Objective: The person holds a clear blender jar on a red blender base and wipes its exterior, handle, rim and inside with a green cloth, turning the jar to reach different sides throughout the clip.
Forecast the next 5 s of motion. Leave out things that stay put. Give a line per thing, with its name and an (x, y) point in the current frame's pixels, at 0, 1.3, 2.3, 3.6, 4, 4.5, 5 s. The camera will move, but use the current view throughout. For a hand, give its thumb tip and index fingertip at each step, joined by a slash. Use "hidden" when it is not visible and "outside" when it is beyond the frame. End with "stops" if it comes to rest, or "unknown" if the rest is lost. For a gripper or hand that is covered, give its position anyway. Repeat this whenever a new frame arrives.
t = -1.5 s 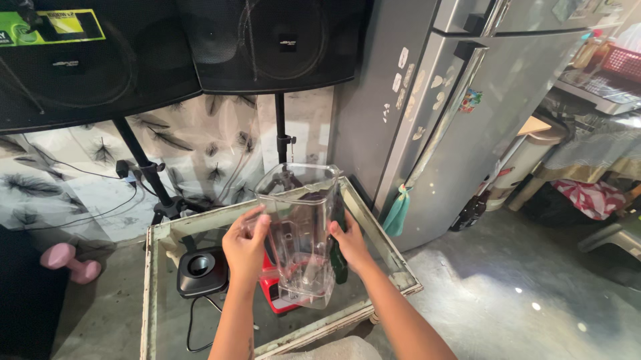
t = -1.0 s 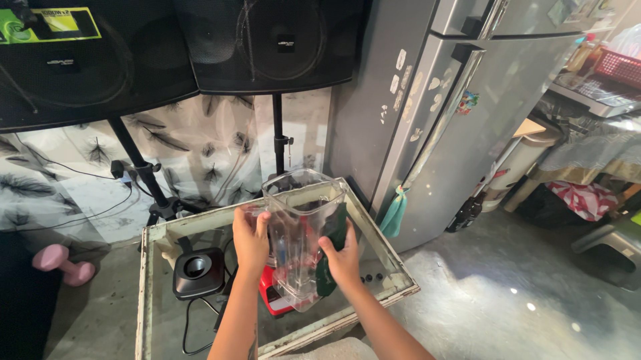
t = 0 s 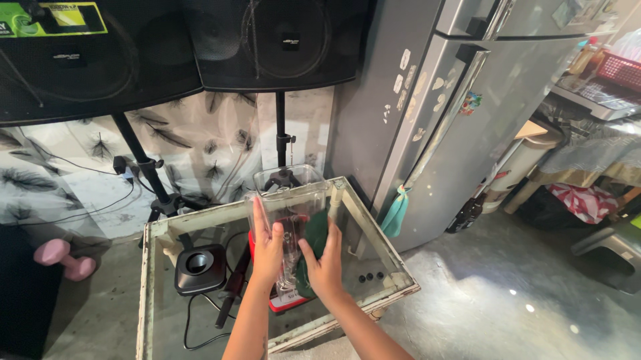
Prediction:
dark green cloth: (314, 250) (315, 243) (313, 229) (324, 213) (323, 208) (319, 270) (319, 235)
left hand: (278, 222)/(254, 198) (286, 220)/(255, 194) (287, 224)/(254, 196) (298, 235)/(259, 198) (305, 240)/(258, 198) stops
right hand: (302, 241)/(328, 217) (306, 273)/(304, 243) (301, 248)/(301, 218) (329, 197)/(335, 181) (325, 195)/(332, 180) (323, 270)/(333, 249) (325, 231)/(336, 209)

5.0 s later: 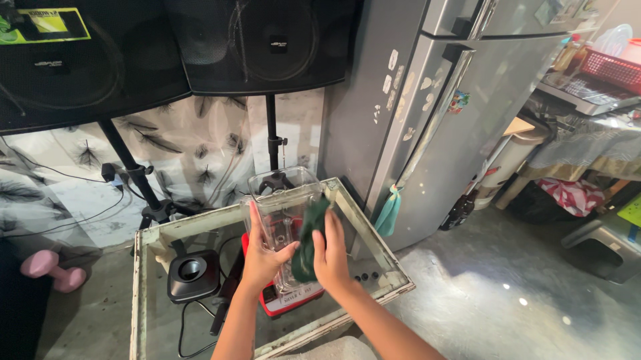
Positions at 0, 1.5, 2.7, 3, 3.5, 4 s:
dark green cloth: (311, 238) (317, 237) (318, 273) (309, 271) (306, 274) (305, 223)
left hand: (297, 246)/(249, 201) (292, 245)/(262, 212) (271, 237)/(277, 222) (261, 233)/(253, 216) (293, 248)/(249, 209) (287, 252)/(248, 209)
right hand: (316, 234)/(326, 211) (328, 221)/(327, 207) (318, 257)/(336, 237) (307, 254)/(326, 238) (306, 280)/(314, 258) (299, 233)/(298, 216)

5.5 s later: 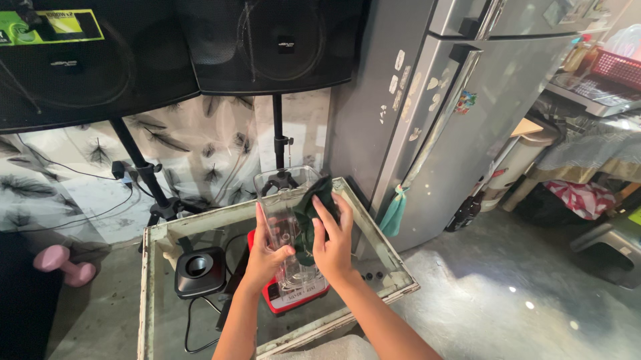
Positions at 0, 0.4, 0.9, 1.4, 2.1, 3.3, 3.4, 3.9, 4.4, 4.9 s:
dark green cloth: (314, 215) (313, 261) (315, 274) (322, 217) (320, 264) (314, 243) (314, 255) (317, 251) (319, 206) (320, 242)
right hand: (317, 219)/(314, 200) (315, 262)/(314, 245) (320, 274)/(322, 256) (328, 206)/(335, 187) (327, 258)/(333, 242) (317, 239)/(324, 220) (316, 252)/(323, 234) (318, 255)/(317, 239) (307, 224)/(304, 206) (305, 258)/(302, 242)

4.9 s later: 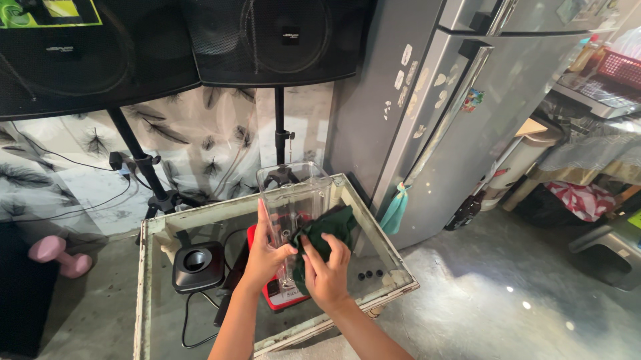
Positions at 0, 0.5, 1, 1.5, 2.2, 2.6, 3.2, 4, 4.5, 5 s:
dark green cloth: (322, 240) (319, 269) (316, 278) (318, 219) (317, 262) (321, 289) (319, 199) (318, 217) (322, 199) (315, 205)
right hand: (306, 256)/(304, 240) (309, 289)/(305, 273) (310, 294)/(305, 277) (309, 239)/(305, 223) (315, 280)/(307, 265) (327, 290)/(320, 275) (284, 212)/(279, 193) (325, 197)/(323, 183) (295, 208)/(293, 191) (308, 203)/(308, 186)

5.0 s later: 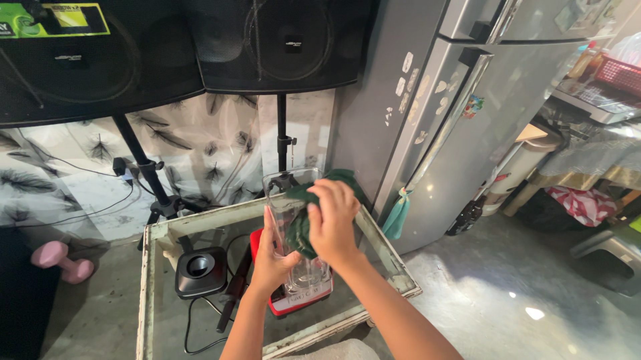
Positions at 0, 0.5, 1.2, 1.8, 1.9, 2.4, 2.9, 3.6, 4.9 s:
dark green cloth: (319, 208) (322, 242) (317, 271) (322, 237) (321, 248) (320, 288) (323, 289) (318, 293) (324, 296)
right hand: (312, 206)/(312, 190) (343, 212)/(338, 205) (334, 253)/(334, 237) (339, 213)/(340, 195) (336, 226)/(337, 209) (324, 283)/(335, 262) (309, 311)/(322, 284) (297, 325)/(310, 293) (329, 277)/(333, 263)

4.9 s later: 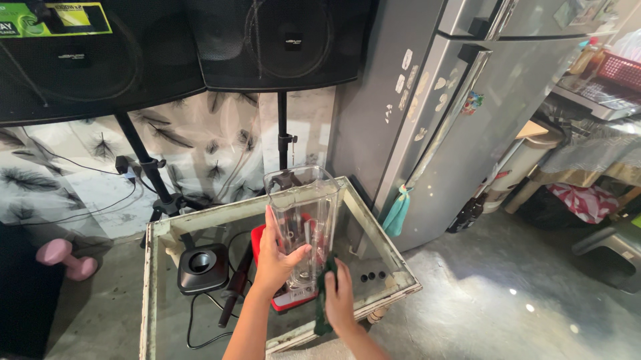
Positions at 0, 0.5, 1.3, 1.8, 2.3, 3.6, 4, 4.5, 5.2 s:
dark green cloth: (324, 292) (322, 292) (326, 269) (335, 203) (342, 203) (336, 270) (338, 258) (333, 266) (371, 225)
left hand: (310, 250)/(265, 206) (311, 251)/(266, 207) (312, 252)/(266, 208) (312, 254)/(265, 208) (314, 260)/(270, 212) (277, 239)/(271, 219) (312, 258)/(268, 213) (311, 247)/(257, 205) (311, 242)/(258, 198)
right hand: (329, 274)/(334, 260) (299, 321)/(307, 290) (336, 254)/(340, 233) (340, 190)/(336, 167) (334, 190)/(335, 186) (353, 238)/(356, 230) (355, 225)/(356, 216) (346, 242)/(351, 229) (390, 226)/(396, 209)

